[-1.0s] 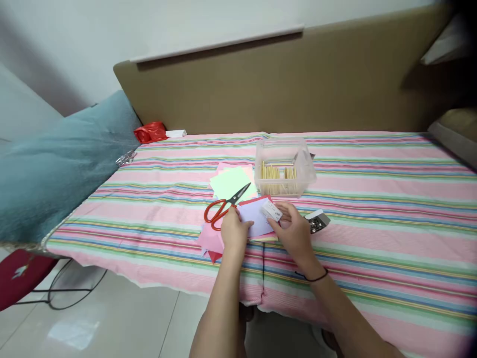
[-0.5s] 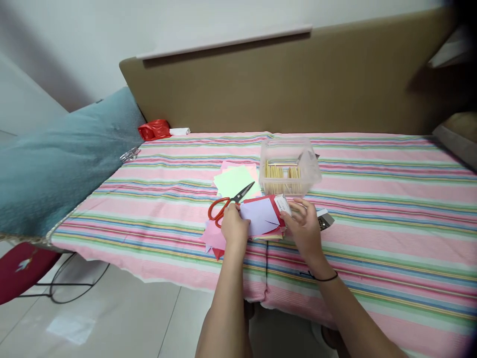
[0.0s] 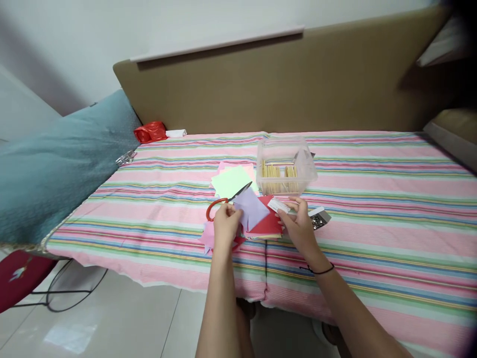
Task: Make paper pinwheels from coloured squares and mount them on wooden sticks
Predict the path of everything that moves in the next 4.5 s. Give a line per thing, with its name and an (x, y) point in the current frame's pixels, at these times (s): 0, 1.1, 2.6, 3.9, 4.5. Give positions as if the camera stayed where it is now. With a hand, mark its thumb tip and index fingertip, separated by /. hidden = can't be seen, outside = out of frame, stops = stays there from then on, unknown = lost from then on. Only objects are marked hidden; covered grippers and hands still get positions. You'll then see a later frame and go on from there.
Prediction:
purple paper square (pinwheel): (250, 209) (321, 219) (337, 220) (330, 219) (330, 243)
small white labelled box: (279, 206) (266, 212) stops
left hand: (241, 210)/(235, 214) (326, 214)/(314, 208) (344, 219)/(325, 208) (334, 214)/(310, 204) (324, 208)/(316, 209)
right hand: (279, 209)/(288, 198) (347, 219)/(346, 230) (348, 222)/(350, 223) (344, 218)/(352, 202) (337, 238)/(333, 211)

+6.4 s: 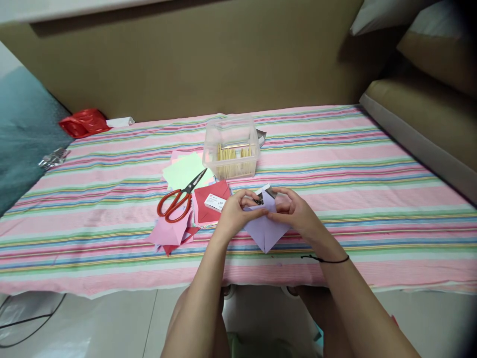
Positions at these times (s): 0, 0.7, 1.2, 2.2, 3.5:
purple paper square (pinwheel): (266, 222) (270, 208) (267, 208) (267, 209) (275, 202)
left hand: (269, 210)/(258, 201) (273, 206)/(253, 184) (266, 200)/(246, 183) (266, 200)/(245, 183) (260, 194)/(240, 182)
right hand: (268, 214)/(272, 192) (278, 199)/(286, 186) (271, 202)/(284, 188) (271, 202)/(283, 187) (283, 194)/(296, 184)

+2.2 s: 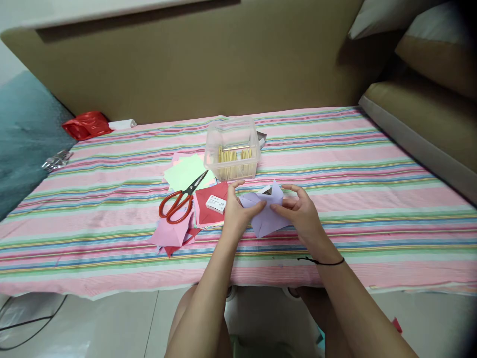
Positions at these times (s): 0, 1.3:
purple paper square (pinwheel): (268, 210) (276, 203)
right hand: (272, 203)/(283, 188) (284, 195)/(296, 185)

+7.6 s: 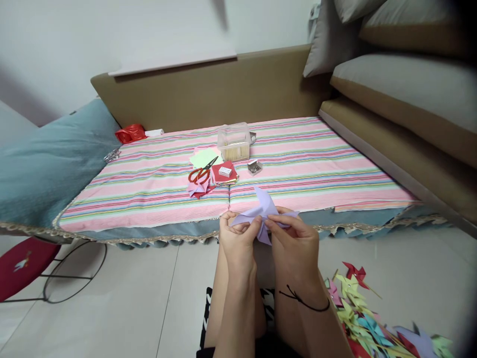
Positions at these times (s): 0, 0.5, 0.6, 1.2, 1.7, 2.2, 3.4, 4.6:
purple paper square (pinwheel): (264, 215) (267, 215) (267, 215) (271, 215) (264, 212) (260, 202) (248, 165) (232, 157)
left hand: (261, 215)/(236, 217) (265, 216)/(239, 216) (265, 217)/(238, 217) (268, 217)/(238, 214) (262, 213)/(238, 216) (258, 200)/(240, 198) (247, 164)/(235, 162) (231, 155)/(221, 157)
right hand: (268, 222)/(270, 218) (270, 219)/(293, 199) (270, 220)/(289, 200) (271, 218)/(289, 200) (268, 216)/(287, 200) (260, 201)/(272, 186) (247, 164)/(253, 154) (254, 168)/(252, 171)

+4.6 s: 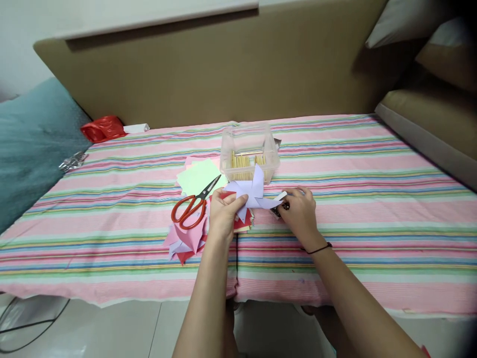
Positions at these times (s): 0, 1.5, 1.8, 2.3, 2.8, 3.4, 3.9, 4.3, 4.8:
purple paper square (pinwheel): (250, 196) (272, 200) (275, 199) (277, 198) (277, 198) (278, 199) (279, 199) (283, 200) (286, 203)
left hand: (249, 195)/(228, 192) (272, 201)/(248, 193) (277, 203)/(253, 193) (279, 202)/(253, 192) (279, 202)/(254, 192) (280, 204)/(255, 192) (282, 204)/(256, 193) stops
right hand: (282, 203)/(279, 208) (287, 204)/(284, 205) (284, 204)/(283, 206) (284, 203)/(283, 204) (285, 202)/(284, 205) (286, 202)/(285, 204) (286, 202)/(287, 205) (288, 204)/(306, 190) (291, 206)/(310, 175)

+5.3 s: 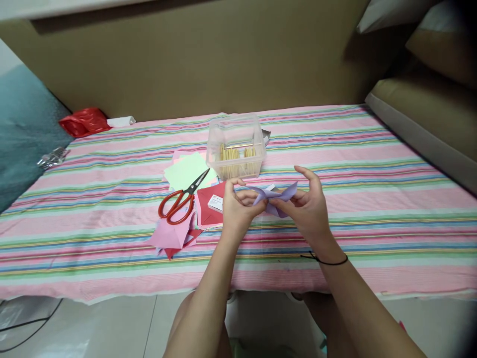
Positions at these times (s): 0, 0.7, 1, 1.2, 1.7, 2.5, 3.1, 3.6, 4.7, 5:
purple paper square (pinwheel): (270, 198) (268, 196) (269, 195) (266, 199) (264, 197) (228, 192) (202, 194) (209, 194) (227, 192) (252, 196)
thin wooden stick: hidden hidden hidden hidden hidden hidden hidden hidden (254, 150) (272, 194)
left hand: (269, 199)/(244, 188) (267, 199)/(245, 186) (271, 198)/(248, 185) (265, 194)/(242, 184) (264, 194)/(240, 184) (225, 188)/(206, 185) (200, 187)/(188, 194) (202, 186)/(190, 190) (223, 187)/(213, 182) (247, 192)/(232, 183)
right hand: (273, 199)/(293, 169) (272, 198)/(292, 170) (272, 197)/(287, 174) (280, 191)/(282, 177) (277, 194)/(280, 178) (267, 186)/(269, 179) (232, 144)/(233, 148) (226, 166)/(231, 166) (253, 158)/(249, 160) (270, 198)/(264, 191)

